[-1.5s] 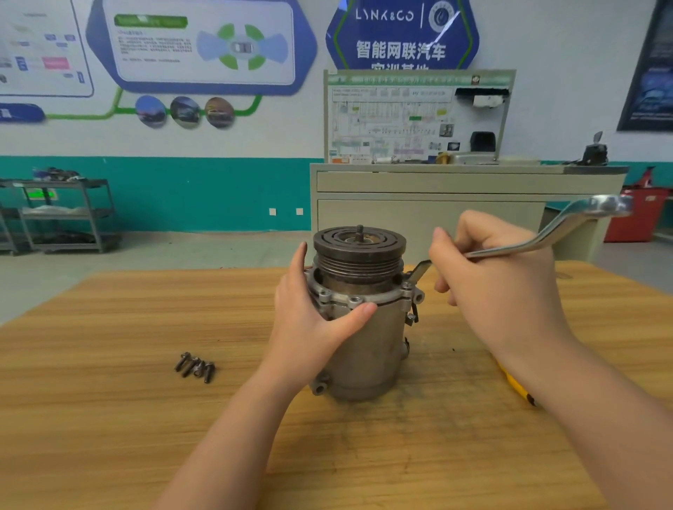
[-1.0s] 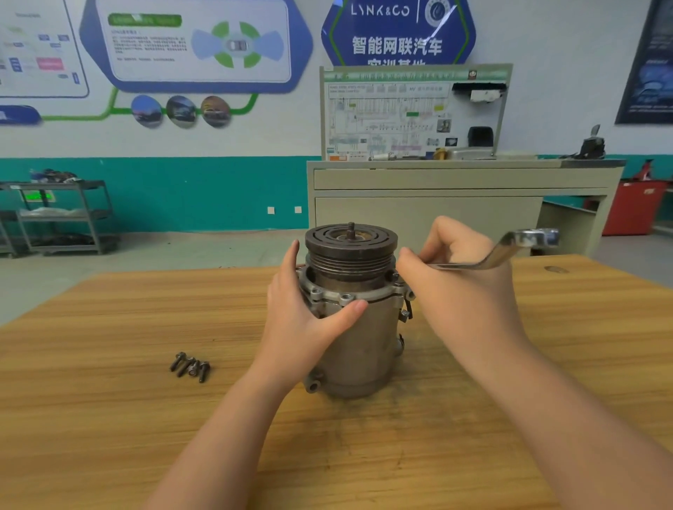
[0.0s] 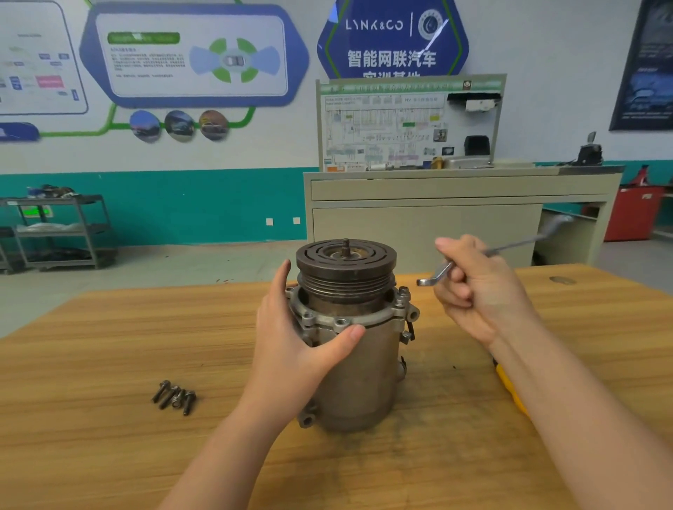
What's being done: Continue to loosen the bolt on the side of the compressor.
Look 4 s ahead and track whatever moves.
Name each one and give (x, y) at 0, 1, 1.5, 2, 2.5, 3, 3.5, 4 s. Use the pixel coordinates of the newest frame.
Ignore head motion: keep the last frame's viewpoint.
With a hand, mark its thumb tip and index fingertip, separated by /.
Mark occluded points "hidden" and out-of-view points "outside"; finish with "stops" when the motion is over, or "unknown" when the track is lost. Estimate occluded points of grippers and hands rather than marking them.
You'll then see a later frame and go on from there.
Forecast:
silver offset ring wrench: (494, 250) (517, 291) (517, 281) (509, 270) (494, 323) (511, 304) (489, 262) (514, 269)
right hand: (433, 241)/(458, 264) (415, 264)/(444, 297) (406, 263)/(439, 290) (433, 250)/(477, 274) (406, 268)/(441, 306) (413, 257)/(450, 306) (413, 262)/(459, 276) (436, 249)/(466, 289)

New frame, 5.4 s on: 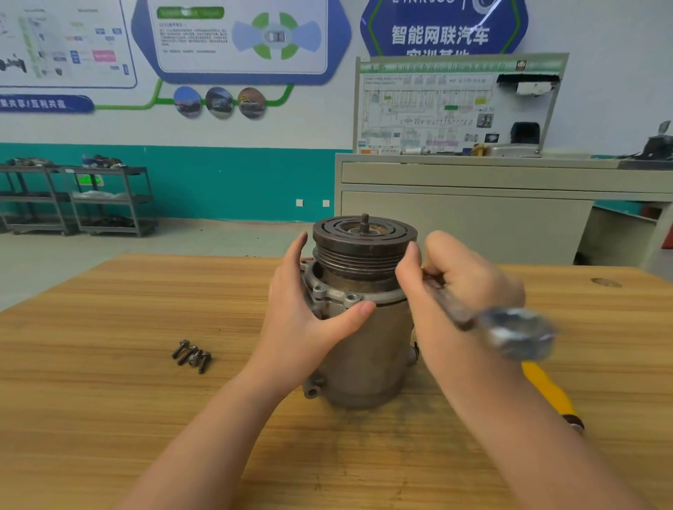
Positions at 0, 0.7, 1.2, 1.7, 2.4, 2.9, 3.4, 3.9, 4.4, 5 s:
silver offset ring wrench: (457, 310) (498, 259) (545, 268) (540, 280) (545, 268) (483, 355) (530, 273) (533, 280) (535, 268) (546, 264)
left hand: (379, 310)/(309, 229) (376, 309)/(311, 228) (378, 310)/(308, 229) (377, 311)/(308, 229) (362, 308)/(306, 228) (366, 311)/(306, 229) (363, 307)/(307, 230) stops
right hand: (406, 263)/(438, 302) (441, 240)/(461, 258) (444, 232)/(472, 279) (424, 254)/(459, 277) (453, 230)/(481, 274) (421, 265)/(451, 301) (465, 239)/(499, 260) (444, 242)/(471, 285) (431, 255)/(475, 268) (460, 235)/(488, 279)

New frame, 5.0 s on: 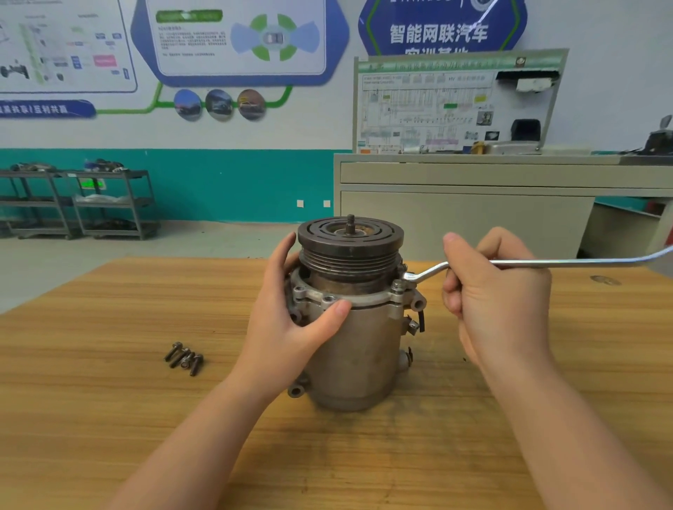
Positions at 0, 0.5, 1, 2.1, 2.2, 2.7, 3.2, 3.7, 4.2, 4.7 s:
silver offset ring wrench: (531, 263) (513, 318) (532, 265) (530, 265) (528, 266) (520, 306) (522, 268) (517, 327) (530, 272) (487, 353)
right hand: (447, 235)/(473, 278) (415, 259)/(452, 294) (455, 227)/(484, 265) (451, 226)/(478, 263) (443, 227)/(469, 273) (428, 255)/(454, 296) (440, 235)/(479, 269) (424, 256)/(464, 299) (467, 226)/(489, 264) (412, 254)/(449, 306)

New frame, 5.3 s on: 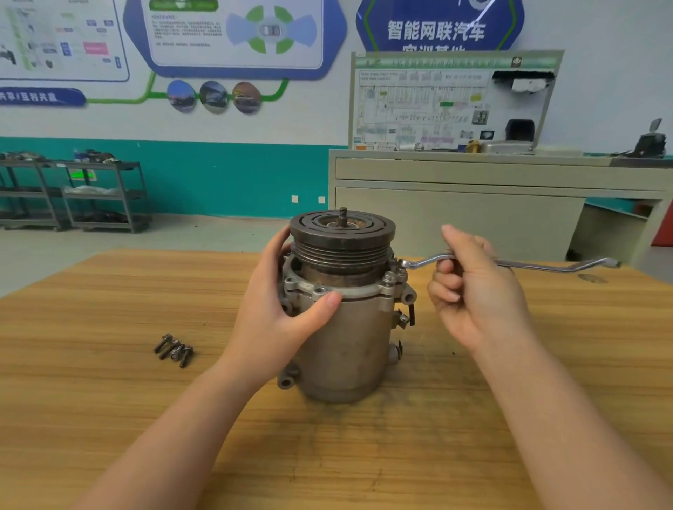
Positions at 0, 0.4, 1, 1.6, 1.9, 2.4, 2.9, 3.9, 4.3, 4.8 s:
silver offset ring wrench: (507, 264) (481, 321) (498, 262) (506, 306) (483, 240) (515, 262) (512, 296) (446, 354) (476, 253) (519, 260)
right hand: (441, 229)/(464, 252) (397, 240)/(438, 294) (437, 226)/(454, 249) (417, 238)/(446, 292) (415, 223)/(437, 248) (437, 213)/(450, 270) (430, 228)/(453, 288) (385, 241)/(416, 292) (423, 223)/(426, 250) (434, 223)/(459, 271)

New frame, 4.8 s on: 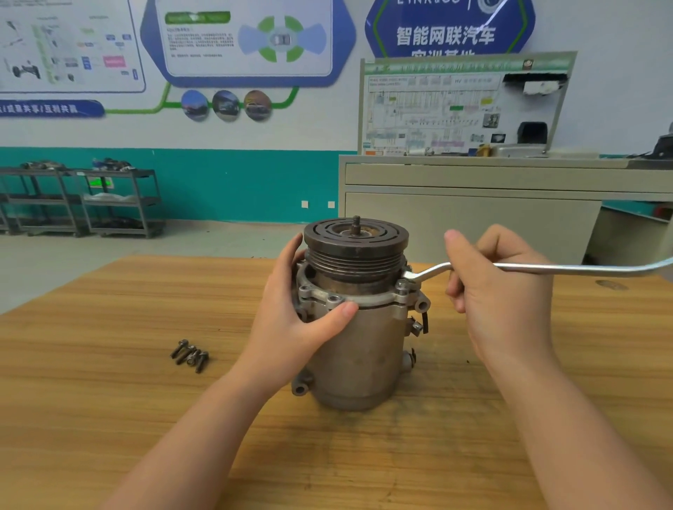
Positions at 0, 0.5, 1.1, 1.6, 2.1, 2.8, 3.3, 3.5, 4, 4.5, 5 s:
silver offset ring wrench: (536, 269) (525, 297) (535, 268) (502, 338) (532, 270) (518, 324) (539, 268) (531, 275) (521, 275) (515, 267) (524, 251)
left hand: (357, 307)/(310, 228) (357, 308)/(315, 229) (359, 306)/(311, 230) (358, 307)/(314, 230) (356, 307)/(311, 230) (358, 307)/(313, 229) (359, 308)/(315, 229) (360, 307)/(316, 228) (361, 306)/(312, 229) (417, 289)/(421, 270) (408, 281)/(401, 275)
right hand: (448, 231)/(475, 279) (428, 247)/(462, 290) (451, 228)/(482, 267) (422, 256)/(460, 306) (477, 219)/(483, 255) (429, 251)/(464, 301) (467, 221)/(484, 262) (437, 222)/(458, 279) (435, 242)/(464, 277) (440, 235)/(464, 264) (456, 221)/(450, 251)

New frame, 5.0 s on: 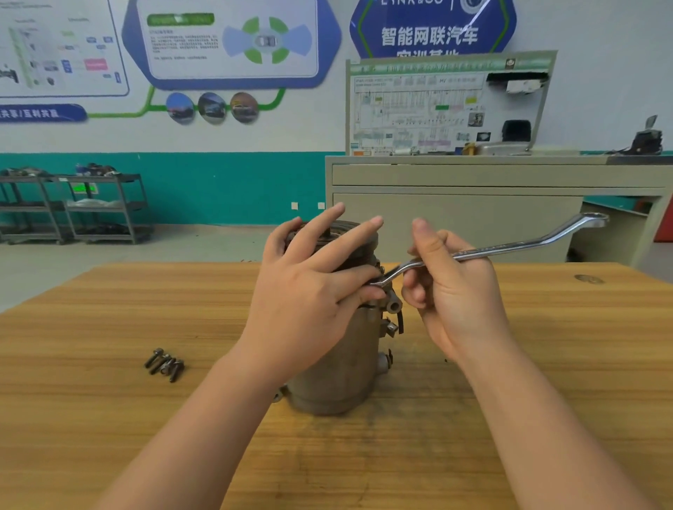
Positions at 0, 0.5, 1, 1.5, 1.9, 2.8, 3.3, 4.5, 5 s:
silver offset ring wrench: (486, 251) (469, 256) (489, 214) (434, 225) (318, 280) (473, 213) (402, 284) (476, 314) (423, 228)
left hand: (376, 283)/(372, 277) (369, 285)/(363, 238) (258, 260)/(246, 239) (264, 273)/(253, 248) stops
right hand: (419, 222)/(417, 253) (432, 224)/(433, 235) (471, 193)/(463, 204) (368, 236)/(372, 247) (321, 267)/(335, 276) (476, 185)/(461, 208) (350, 258)/(361, 265) (440, 272)/(394, 284) (420, 207)/(414, 219)

